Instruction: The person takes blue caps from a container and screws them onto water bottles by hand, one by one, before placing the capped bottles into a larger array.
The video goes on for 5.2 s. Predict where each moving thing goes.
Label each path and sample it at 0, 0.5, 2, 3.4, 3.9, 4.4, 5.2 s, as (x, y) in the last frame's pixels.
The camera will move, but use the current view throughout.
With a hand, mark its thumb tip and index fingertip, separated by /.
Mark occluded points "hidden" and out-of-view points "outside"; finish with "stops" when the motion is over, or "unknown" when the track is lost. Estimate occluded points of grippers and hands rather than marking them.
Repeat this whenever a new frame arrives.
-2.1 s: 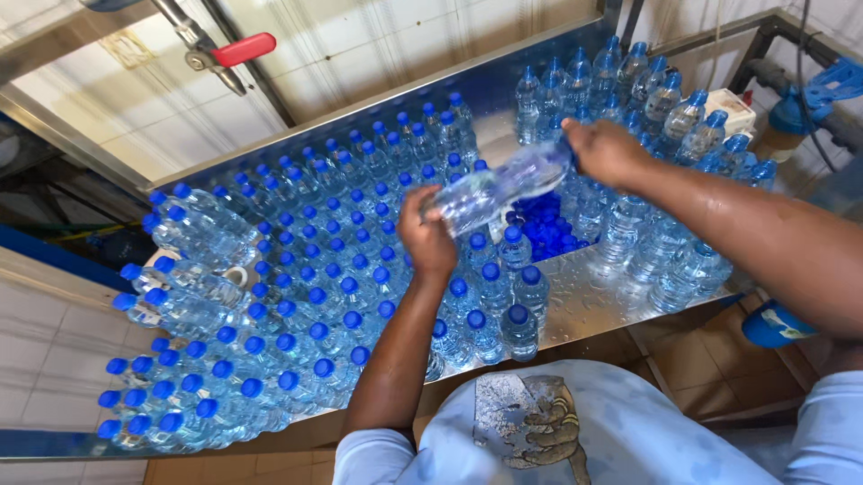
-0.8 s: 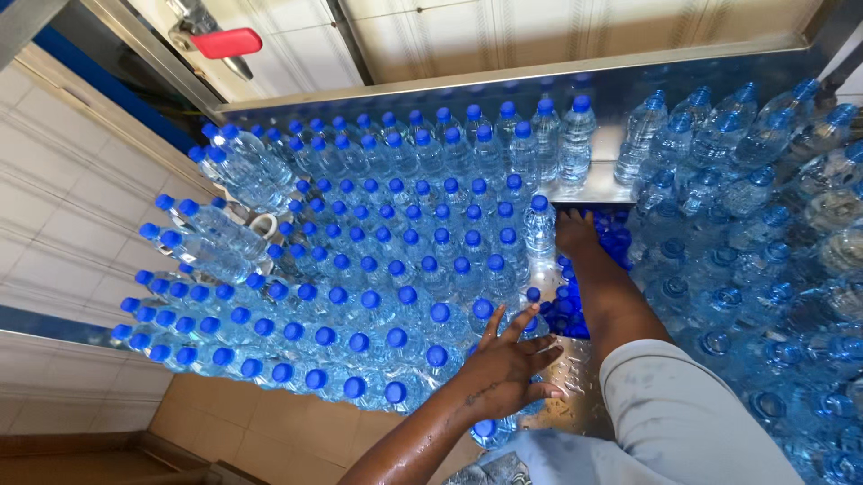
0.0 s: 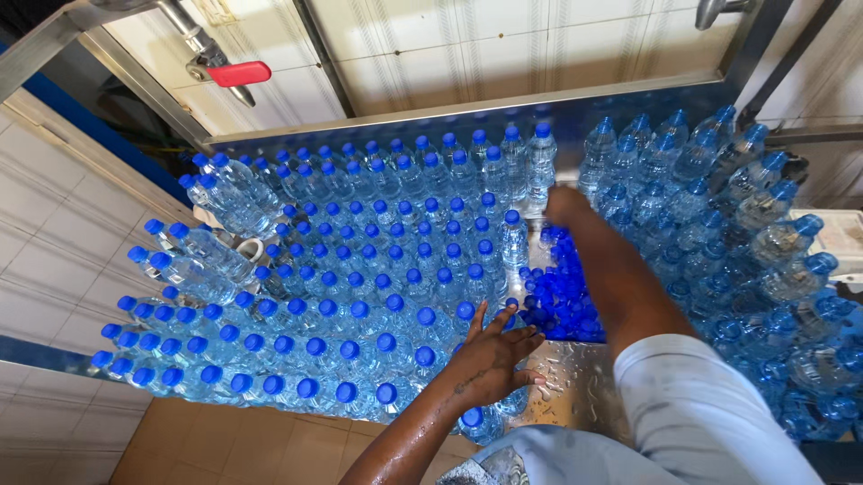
clear water bottle: (619, 164) (625, 179) (495, 345) (535, 224) (509, 192) stops
clear water bottle: (596, 156) (596, 156) (596, 156) (596, 156) (596, 156) (596, 156) (583, 181)
left hand: (540, 379)/(542, 337) (529, 379)/(527, 332) (513, 346)/(510, 276) (532, 383)/(516, 329) (507, 378)/(506, 330) (508, 386)/(508, 334) (510, 372)/(506, 312)
right hand: (544, 213)/(551, 203) (620, 136)/(624, 133) (553, 322)/(538, 296) (512, 179)/(522, 171) (535, 262)/(533, 262) (521, 268)/(525, 266) (589, 137)/(590, 125)

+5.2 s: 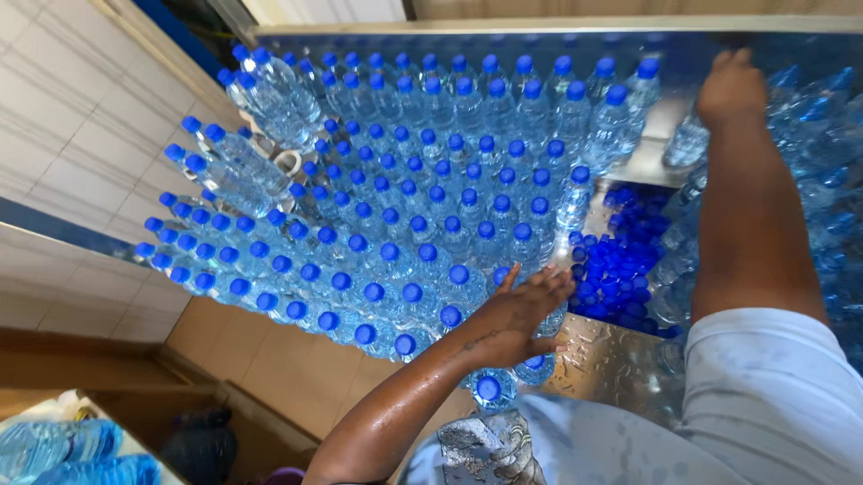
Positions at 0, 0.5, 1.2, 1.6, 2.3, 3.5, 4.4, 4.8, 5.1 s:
clear water bottle: (690, 135) (639, 133) (541, 209) (536, 243) (617, 206) (687, 116) stops
clear water bottle: (572, 205) (572, 205) (572, 205) hidden hidden (582, 209) (653, 145) stops
left hand: (563, 345)/(572, 280) (491, 195)/(514, 192) (450, 202)/(467, 204) (455, 216)/(475, 220) (575, 285)/(546, 214) (584, 367)/(588, 299) (592, 371)/(593, 303) (582, 370)/(586, 300) (571, 370)/(576, 298)
right hand: (717, 79)/(724, 62) (695, 15)/(726, 3) (643, 150)/(616, 146) (647, 253)/(638, 207) (736, 154)/(717, 198) (567, 221)/(598, 187) (674, 177)/(669, 178) (575, 252)/(576, 243) (618, 251)/(638, 235)

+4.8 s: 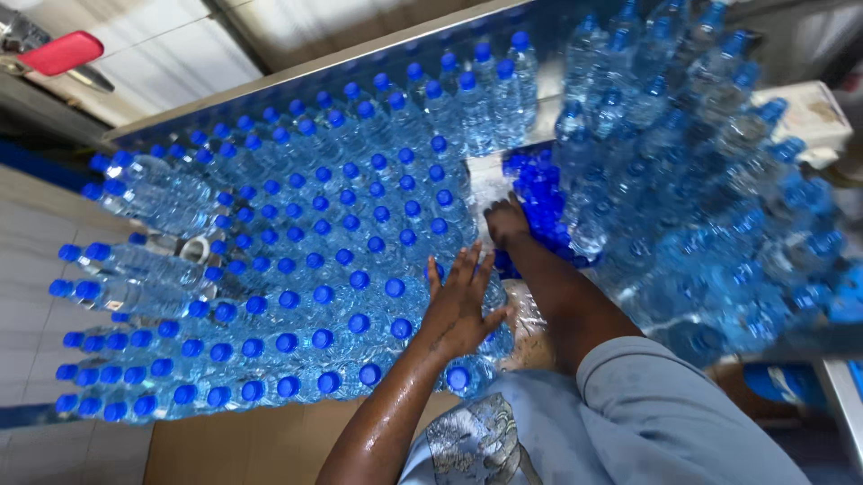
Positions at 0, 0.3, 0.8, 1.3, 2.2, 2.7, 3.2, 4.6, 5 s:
clear water bottle: hidden hidden (576, 240) (564, 247) (569, 357) (566, 340) (561, 338) (494, 326) (448, 317)
left hand: (510, 314)/(492, 255) (503, 319)/(484, 257) (472, 346)/(456, 271) (448, 346)/(430, 273) (587, 377)/(533, 305) (597, 349)/(570, 310) (586, 339)/(571, 316) (415, 278)/(430, 270) (373, 272)/(396, 278)
right hand: (488, 222)/(487, 214) (512, 206)/(522, 187) (571, 195)/(589, 195) (568, 200)/(576, 189) (560, 342)/(558, 329) (534, 309)/(529, 312) (528, 301)/(530, 307) (567, 318)/(584, 282) (520, 289)/(542, 258)

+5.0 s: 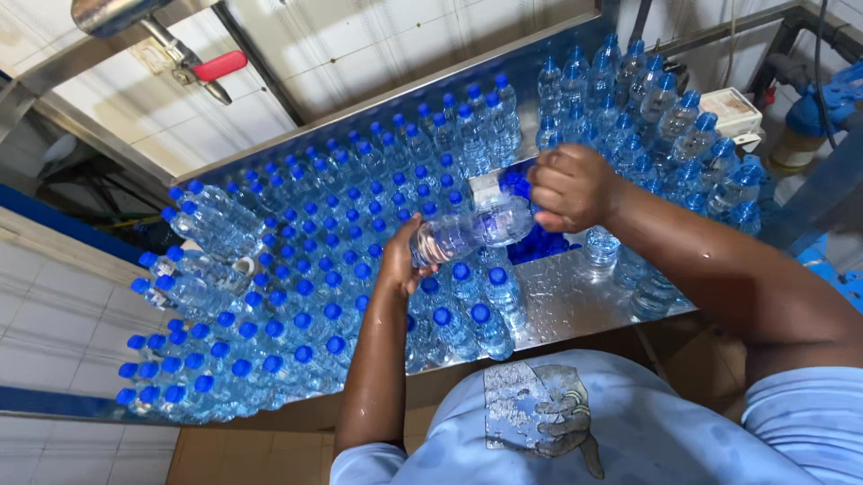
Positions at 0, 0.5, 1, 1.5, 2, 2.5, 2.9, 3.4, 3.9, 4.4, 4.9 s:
clear water bottle: (472, 232) (484, 129) (486, 176) (478, 179) stops
clear water bottle: hidden hidden hidden hidden (559, 185) (553, 195) (567, 280) (573, 291) (574, 299) (576, 286) (572, 291)
left hand: (410, 214)/(427, 224) (459, 201)/(413, 163) (512, 259)/(496, 226) (508, 261)/(490, 228) (492, 273)/(479, 230) (521, 290)/(507, 236) (601, 307)/(532, 257) (595, 302)/(567, 275) (594, 304)/(577, 287) (606, 297)/(568, 265) (596, 296)/(577, 284)
right hand: (525, 207)/(539, 185) (486, 161)/(489, 129) (484, 188)/(493, 168) (489, 249)/(488, 244) (548, 159)/(561, 144) (545, 164)/(547, 156) (548, 245)/(556, 238) (538, 256)/(530, 247) (547, 261)/(530, 259) (539, 254)/(521, 246) (541, 260)/(532, 264)

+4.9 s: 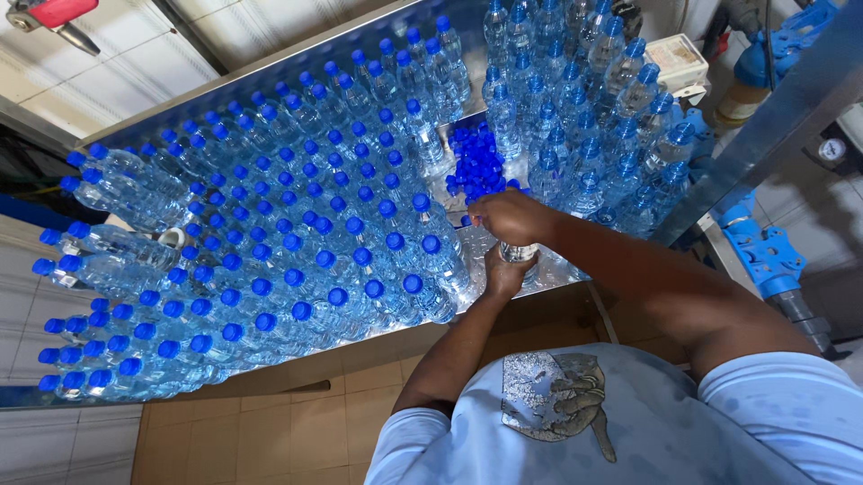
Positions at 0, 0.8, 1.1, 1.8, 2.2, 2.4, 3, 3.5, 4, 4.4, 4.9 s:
clear water bottle: (518, 251) (471, 1) outside (427, 9) (398, 74) (368, 118) (307, 157) (307, 167) (352, 161) (398, 116) (433, 119)
left hand: (541, 254)/(524, 242) (502, 22)/(455, 25) outside/(474, 0) (459, 41)/(435, 51) (410, 106)/(397, 88) (384, 148)/(368, 129) (340, 185)/(328, 160) (288, 182)/(282, 162) (358, 193)/(342, 152) (398, 150)/(386, 109) (451, 160)/(404, 116)
right hand: (485, 220)/(477, 225) outside outside outside (382, 30)/(403, 27) (346, 87)/(361, 80) (266, 124)/(276, 128) (305, 134)/(325, 123) (354, 137)/(366, 124) (404, 83)/(435, 92) (400, 59)/(417, 63)

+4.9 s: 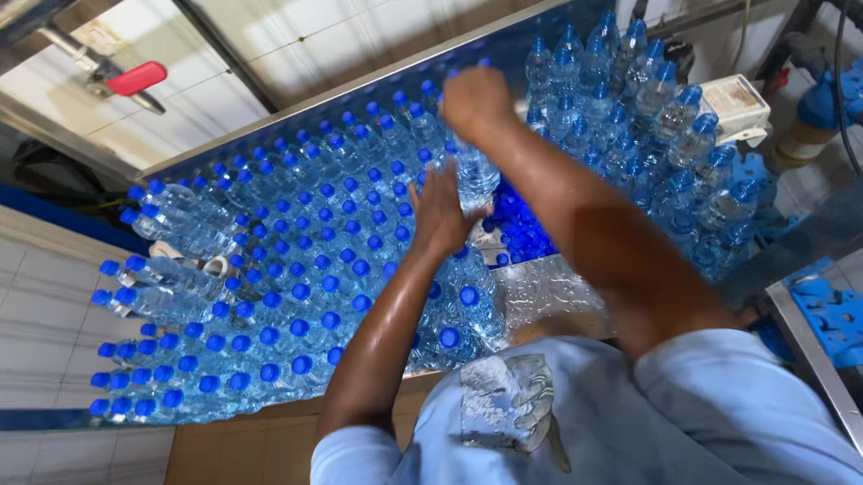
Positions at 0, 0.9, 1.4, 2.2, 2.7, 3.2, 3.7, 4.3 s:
clear water bottle: (473, 164) (465, 196) stops
clear water bottle: hidden (554, 161) (554, 161) (554, 161) (548, 165) (531, 194) (551, 311) (548, 311)
left hand: (491, 209)/(445, 164) (473, 286)/(459, 249) (476, 281)/(464, 247) (465, 294)/(454, 261) (458, 302)/(447, 269) (472, 306)/(457, 268) (577, 332)/(517, 277) (571, 311)/(548, 289)
right hand: (444, 107)/(459, 109) (461, 226)/(465, 217) (498, 216)/(500, 215) (522, 219)/(527, 220) (539, 131)/(545, 127) (538, 165)/(543, 155) (523, 287)/(532, 283) (508, 281)/(505, 283)

